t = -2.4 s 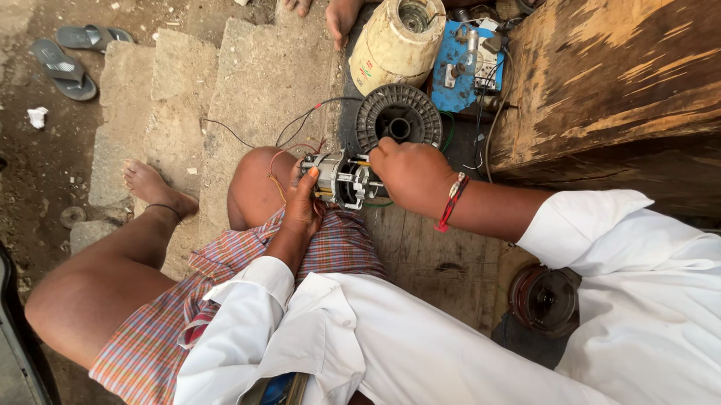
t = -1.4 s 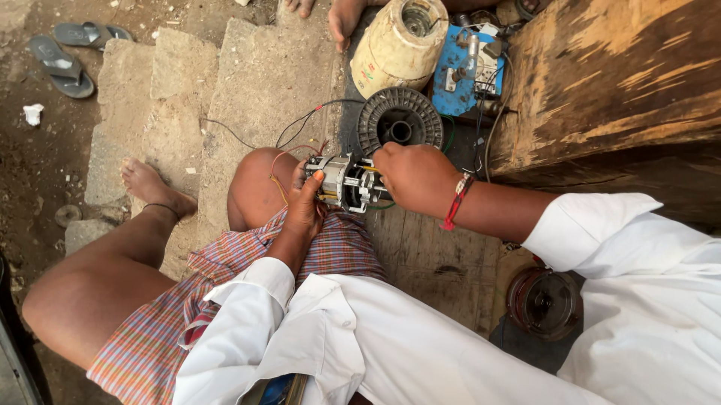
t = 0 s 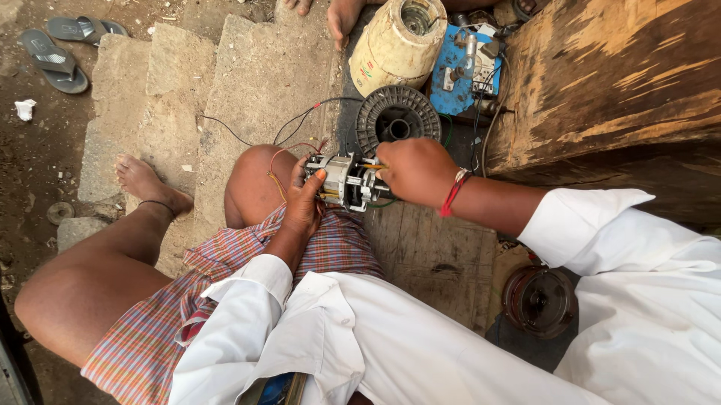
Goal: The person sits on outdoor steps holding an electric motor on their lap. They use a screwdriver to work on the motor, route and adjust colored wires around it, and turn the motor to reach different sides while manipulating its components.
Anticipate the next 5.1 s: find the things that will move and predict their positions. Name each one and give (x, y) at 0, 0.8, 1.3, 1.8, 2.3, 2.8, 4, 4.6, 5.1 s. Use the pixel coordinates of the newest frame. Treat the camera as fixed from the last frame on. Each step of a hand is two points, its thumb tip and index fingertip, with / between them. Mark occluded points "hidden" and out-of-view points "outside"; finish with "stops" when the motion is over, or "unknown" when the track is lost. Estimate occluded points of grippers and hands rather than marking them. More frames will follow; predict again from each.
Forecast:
silver electric motor with colored wires: (340, 181) (341, 183) (338, 181) (336, 182) (335, 181) (338, 183) (347, 180) (352, 185) (354, 187)
yellow-handled screwdriver: (380, 166) (376, 171) (377, 172) (380, 173) (370, 171) (375, 174) (434, 211) (435, 211) (411, 189)
left hand: (325, 163)/(316, 144) (325, 165)/(316, 143) (326, 164)/(311, 139) (319, 166)/(310, 145) (318, 165)/(309, 145) (327, 165)/(312, 140) (329, 164)/(324, 146) (332, 168)/(331, 150) (335, 169)/(333, 150)
right hand: (382, 175)/(392, 169) (383, 183)/(391, 173) (375, 173)/(386, 174) (381, 182)/(388, 165) (387, 181)/(390, 177) (376, 174)/(386, 172) (430, 210)/(431, 207) (424, 210)/(429, 201) (407, 196)/(407, 184)

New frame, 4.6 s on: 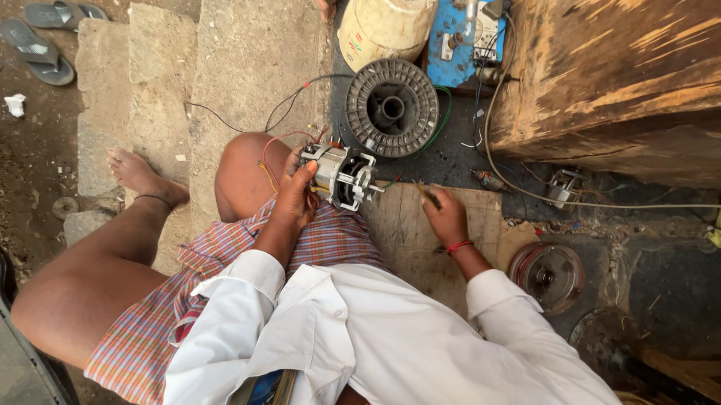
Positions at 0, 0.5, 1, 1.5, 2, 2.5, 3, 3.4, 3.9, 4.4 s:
silver electric motor with colored wires: (338, 175) (341, 178) (343, 179) (343, 177) (341, 178) (339, 179) (336, 176) (337, 178) (343, 175) (349, 163)
yellow-handled screwdriver: (429, 197) (393, 181) (385, 178) (381, 173) (376, 173) (379, 178) (391, 170) (426, 214) (437, 221) (437, 221)
left hand: (315, 160)/(315, 139) (318, 161)/(317, 139) (320, 163)/(318, 141) (319, 163)/(318, 142) (318, 164)/(318, 142) (320, 164)/(313, 139) (313, 162)/(311, 139) (313, 166)/(311, 143) (319, 162)/(310, 141) (355, 170)/(321, 124)
right hand: (418, 196)/(423, 186) (392, 187)/(391, 174) (387, 187)/(388, 176) (389, 186)/(386, 173) (388, 183)/(382, 172) (381, 184)/(382, 179) (390, 180)/(392, 169) (419, 213)/(423, 206) (382, 205)/(384, 164) (386, 180)/(377, 152)

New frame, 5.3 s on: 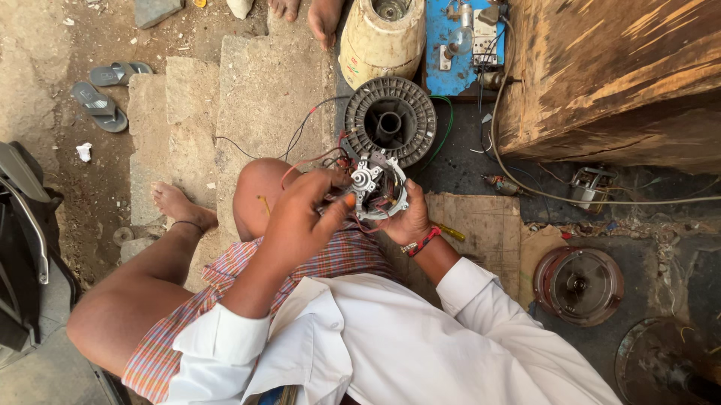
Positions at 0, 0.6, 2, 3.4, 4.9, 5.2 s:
silver electric motor with colored wires: (375, 187) (387, 199) (375, 191) (340, 188) (338, 198) (338, 199)
left hand: (350, 200)/(347, 177) (346, 135)/(346, 104) (382, 207)/(356, 157) (316, 193)/(321, 174) (310, 194)/(330, 188) (308, 193)/(329, 187)
right hand: (412, 178)/(373, 170) (423, 184)/(378, 178) (415, 182)/(380, 171) (386, 190)/(380, 187) (378, 215)/(383, 217) (377, 214)/(387, 212)

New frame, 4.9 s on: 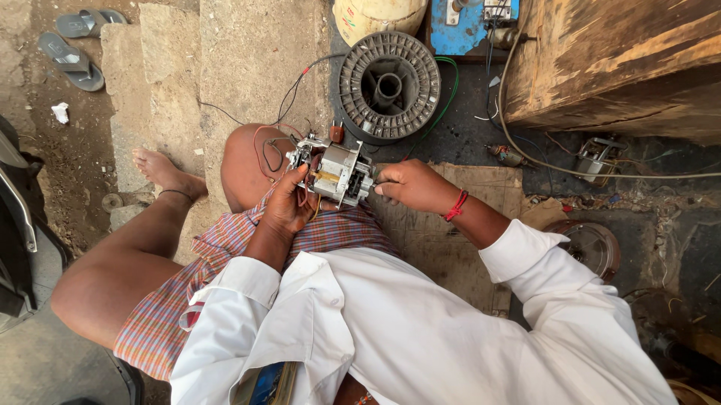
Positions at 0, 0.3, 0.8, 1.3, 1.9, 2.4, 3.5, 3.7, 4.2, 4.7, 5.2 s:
silver electric motor with colored wires: (333, 171) (333, 172) (326, 170) (328, 172) (331, 170) (332, 169) (377, 145) (372, 138) (342, 170) (342, 180) (345, 169)
yellow-handled screwdriver: (446, 201) (446, 201) (446, 201) (446, 201) (446, 201) (446, 201) (446, 201) (446, 201) (446, 201) (448, 192) (451, 184)
left hand: (302, 166)/(324, 160) (300, 165)/(323, 158) (291, 169)/(318, 158) (295, 170)/(321, 165) (300, 168)/(317, 158) (306, 168)/(312, 150) (290, 213)/(288, 206) (310, 258)/(301, 240) (344, 191)/(324, 147) (322, 173)/(339, 159) (343, 179)/(329, 136)
right hand: (376, 189)/(381, 192) (375, 189)/(386, 186) (371, 192)/(378, 184) (370, 189)/(380, 186) (380, 188)/(379, 200) (378, 196)/(369, 178) (414, 154)/(380, 144) (408, 149)/(374, 134) (372, 182)/(354, 154) (421, 191)/(433, 173) (445, 182)/(449, 175)

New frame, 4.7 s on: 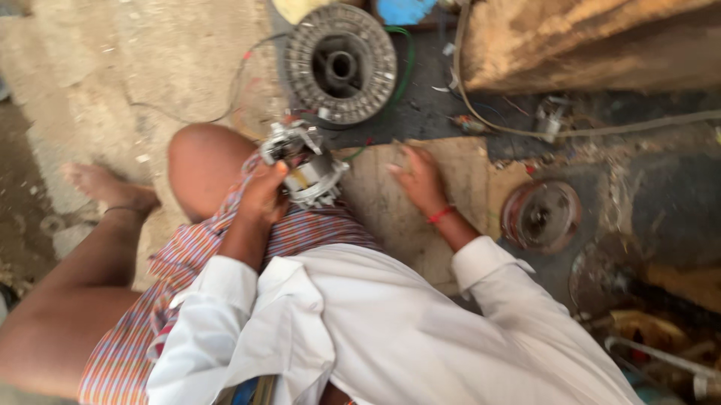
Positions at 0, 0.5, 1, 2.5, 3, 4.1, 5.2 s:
silver electric motor with colored wires: (304, 168) (305, 155) (291, 160) stops
yellow-handled screwdriver: (413, 166) (414, 158) (327, 127) (296, 143) (302, 142) (261, 160) hidden
left hand: (282, 163)/(298, 145) (305, 167)/(284, 121) (305, 183)/(286, 126) (310, 192)/(289, 134) (311, 192)/(291, 135) (309, 191)/(285, 136) (307, 187)/(290, 137)
right hand: (387, 168)/(397, 148) (409, 156)/(412, 148) (359, 127)/(350, 115) (340, 137)/(320, 129) (329, 142)/(349, 122) (313, 140)/(299, 134) (295, 137)/(290, 129)

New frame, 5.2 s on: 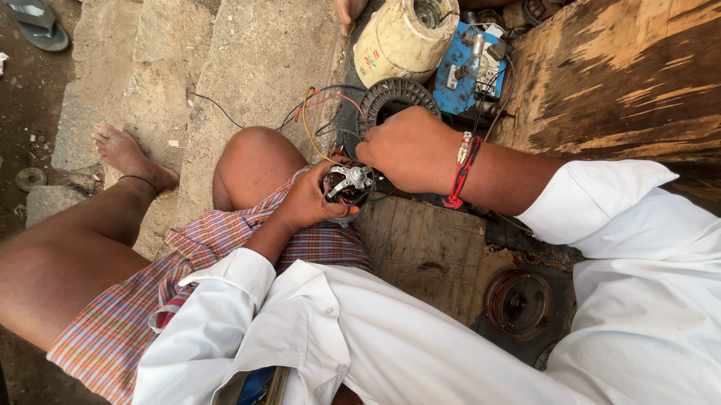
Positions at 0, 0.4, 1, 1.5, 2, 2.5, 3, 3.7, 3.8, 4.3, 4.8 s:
silver electric motor with colored wires: (347, 189) (346, 187) (343, 186) (341, 185) (341, 185) (342, 185) (348, 185) (330, 172) (330, 172) (324, 170) (316, 168)
left hand: (353, 212)/(350, 166) (353, 210)/(351, 164) (351, 209)/(348, 162) (351, 208)/(347, 160) (349, 205)/(345, 157) (350, 206)/(345, 157) (355, 207)/(352, 163) (310, 156)/(330, 155) (307, 155)/(331, 155) (301, 151)/(324, 148) (287, 146)/(316, 146)
right hand: (381, 164)/(377, 157) (383, 162)/(387, 155) (379, 164)/(381, 157) (376, 161)/(380, 154) (368, 159)/(366, 151) (373, 160)/(371, 155) (415, 149)/(423, 147) (409, 228)/(417, 215) (389, 215)/(396, 206) (345, 205)/(340, 212) (338, 203)/(334, 213)

